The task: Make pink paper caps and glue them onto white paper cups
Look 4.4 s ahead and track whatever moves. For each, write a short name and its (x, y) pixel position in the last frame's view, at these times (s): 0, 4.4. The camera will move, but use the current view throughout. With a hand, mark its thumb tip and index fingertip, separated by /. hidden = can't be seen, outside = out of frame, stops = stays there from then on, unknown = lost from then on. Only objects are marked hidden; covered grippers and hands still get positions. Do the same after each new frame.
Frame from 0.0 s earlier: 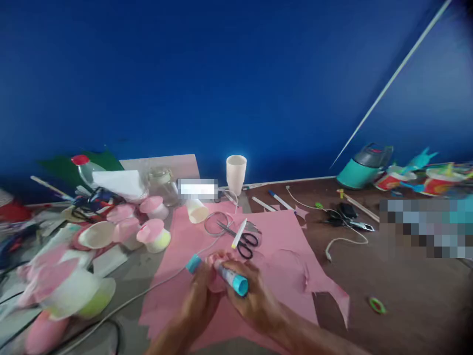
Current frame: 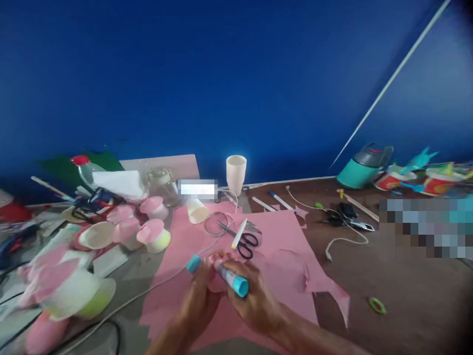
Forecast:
blue and white glue stick: (232, 279) (244, 258)
right hand: (229, 278)/(218, 265) (243, 260)/(241, 253)

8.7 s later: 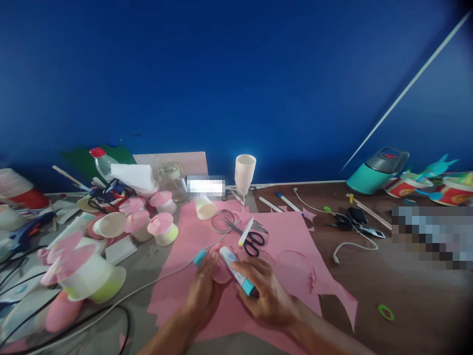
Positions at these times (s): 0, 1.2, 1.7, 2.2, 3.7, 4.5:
blue and white glue stick: (238, 271) (240, 271) (242, 264) (240, 269) (256, 236) (242, 253)
pink paper circle: hidden hidden (230, 266) (223, 261) (236, 261) (232, 278)
right hand: (238, 279)/(229, 265) (240, 277)/(231, 266) (242, 268)/(234, 258) (241, 274)/(233, 263) (250, 251)/(254, 230) (255, 271)/(237, 250)

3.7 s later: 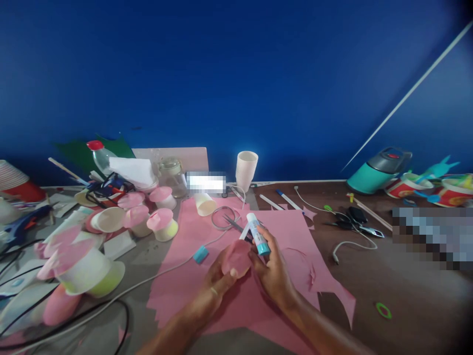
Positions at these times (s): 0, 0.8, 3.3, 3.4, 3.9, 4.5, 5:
blue and white glue stick: (258, 235) (244, 251) (255, 249) (251, 256) (244, 258) (242, 265) (260, 241)
pink paper circle: (237, 259) (234, 276) (224, 261) (225, 261) (228, 261) (227, 260) (224, 257)
right hand: (252, 249)/(256, 229) (256, 270)/(239, 248) (252, 256)/(248, 242) (250, 260)/(245, 247) (243, 262)/(238, 250) (241, 267)/(235, 256) (255, 249)/(255, 232)

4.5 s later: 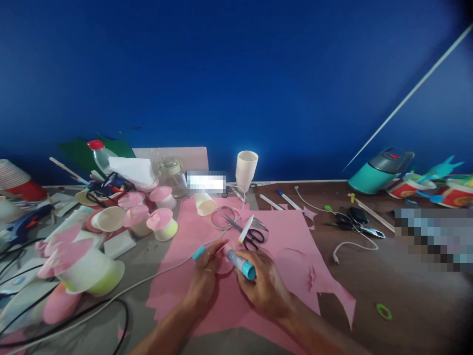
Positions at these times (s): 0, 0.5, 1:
blue and white glue stick: (240, 263) (259, 240) (249, 243)
left hand: (223, 253)/(223, 241) (221, 250)/(220, 241) (229, 255)/(234, 250)
right hand: (239, 266)/(233, 254) (253, 247)/(253, 231) (245, 252)/(245, 233)

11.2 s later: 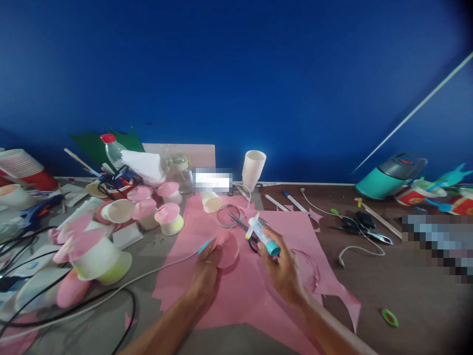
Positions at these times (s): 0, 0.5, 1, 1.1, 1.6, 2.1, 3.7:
blue and white glue stick: (264, 238) (254, 239) (257, 237) (258, 237) (253, 254) (246, 252) (244, 256)
pink paper circle: (226, 249) (232, 250) (239, 253) (240, 254) (234, 256) (232, 256) (229, 254)
left hand: (225, 244)/(224, 238) (231, 248)/(239, 241) (244, 266)/(242, 239) (244, 265)/(243, 240) (232, 244)/(236, 243) (229, 245)/(230, 239) (226, 244)/(228, 234)
right hand: (260, 245)/(259, 231) (247, 251)/(249, 231) (255, 247)/(252, 229) (255, 248)/(251, 230) (250, 264)/(246, 246) (248, 258)/(240, 245) (246, 263)/(241, 251)

